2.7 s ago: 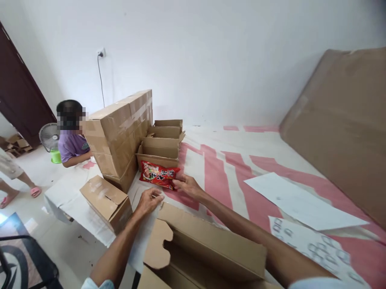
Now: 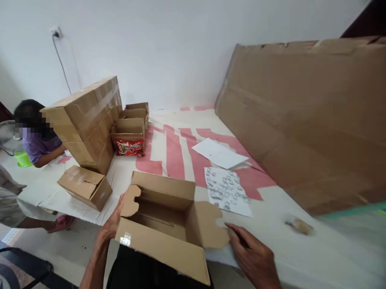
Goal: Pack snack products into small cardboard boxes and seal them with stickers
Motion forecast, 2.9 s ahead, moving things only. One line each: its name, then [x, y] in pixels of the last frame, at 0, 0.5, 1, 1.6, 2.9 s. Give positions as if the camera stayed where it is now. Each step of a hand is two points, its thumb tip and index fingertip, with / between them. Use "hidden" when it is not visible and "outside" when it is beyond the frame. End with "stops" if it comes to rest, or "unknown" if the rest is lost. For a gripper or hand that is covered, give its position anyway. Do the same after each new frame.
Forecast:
open cardboard box with notched flaps: [164, 223] [161, 211] [162, 218] [174, 178] [158, 195]
left hand: [136, 216]/[131, 185] [125, 221]/[118, 187] [123, 214]/[118, 190] [139, 225]/[129, 179] [136, 214]/[127, 180]
right hand: [228, 230]/[223, 227] [227, 226]/[224, 223] [195, 226]/[196, 225] [210, 198]/[207, 203] [195, 192]/[193, 204]

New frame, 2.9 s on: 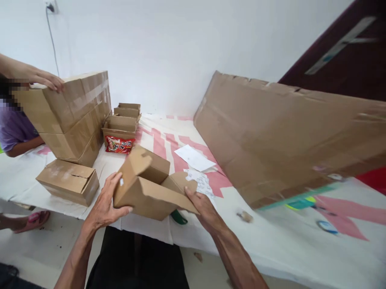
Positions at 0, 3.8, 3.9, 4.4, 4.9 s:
open cardboard box with notched flaps: [151, 189] [121, 134] stops
plain white paper sheet: [195, 158] [195, 158] [195, 158] [195, 158] [198, 150]
left hand: [128, 207]/[121, 174] [136, 171]/[132, 166] [137, 174]/[134, 169] [139, 196]/[136, 192] [137, 197]/[136, 194]
right hand: [182, 187]/[178, 198] [193, 207]/[186, 205] [193, 207]/[186, 205] [214, 170]/[212, 171] [207, 153]/[209, 154]

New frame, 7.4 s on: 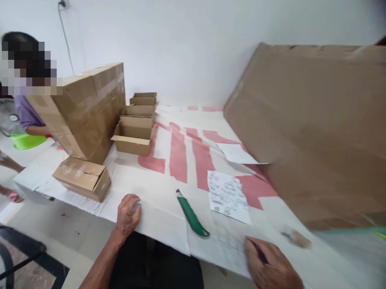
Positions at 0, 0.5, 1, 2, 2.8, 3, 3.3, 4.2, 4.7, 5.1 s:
small taped cardboard box: [83, 178] [83, 178] [120, 186] [144, 197] [145, 205] [146, 205] [148, 206] [137, 213] [138, 214] [135, 216]
right hand: [244, 242]/[242, 239] [193, 220]/[195, 214] [202, 225]/[203, 216] [217, 223]/[218, 217] [189, 201]/[186, 195] [189, 200]/[186, 194] [191, 201]/[187, 195] [147, 197]/[146, 199] [148, 201]/[147, 200] [149, 195]/[149, 199]

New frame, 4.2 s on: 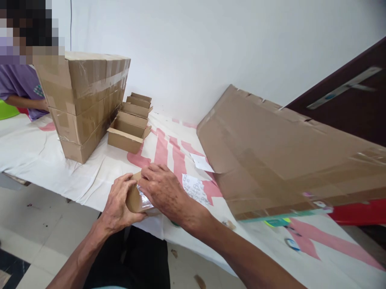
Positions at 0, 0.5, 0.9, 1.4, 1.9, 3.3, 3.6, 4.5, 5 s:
right hand: [143, 186]/[143, 188] [141, 190]/[142, 189] [146, 184]/[145, 188] [147, 182]/[145, 189] [151, 180]/[147, 187] [147, 183]/[144, 187] [147, 183]/[145, 189] [150, 184]/[146, 187] [153, 181]/[151, 190]

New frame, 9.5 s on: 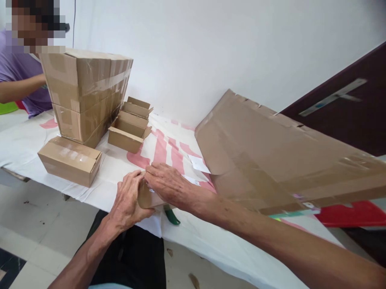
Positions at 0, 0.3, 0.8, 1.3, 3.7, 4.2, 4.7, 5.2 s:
small taped cardboard box: [151, 194] [151, 194] [152, 194] [151, 194] hidden [135, 187] [137, 194] [128, 187]
right hand: [154, 179]/[151, 188] [156, 178]/[151, 188] [156, 178]/[151, 187] [156, 181]/[150, 189] [202, 203]/[204, 203] [200, 207]/[198, 209] [201, 214]/[199, 210] [163, 206]/[159, 197]

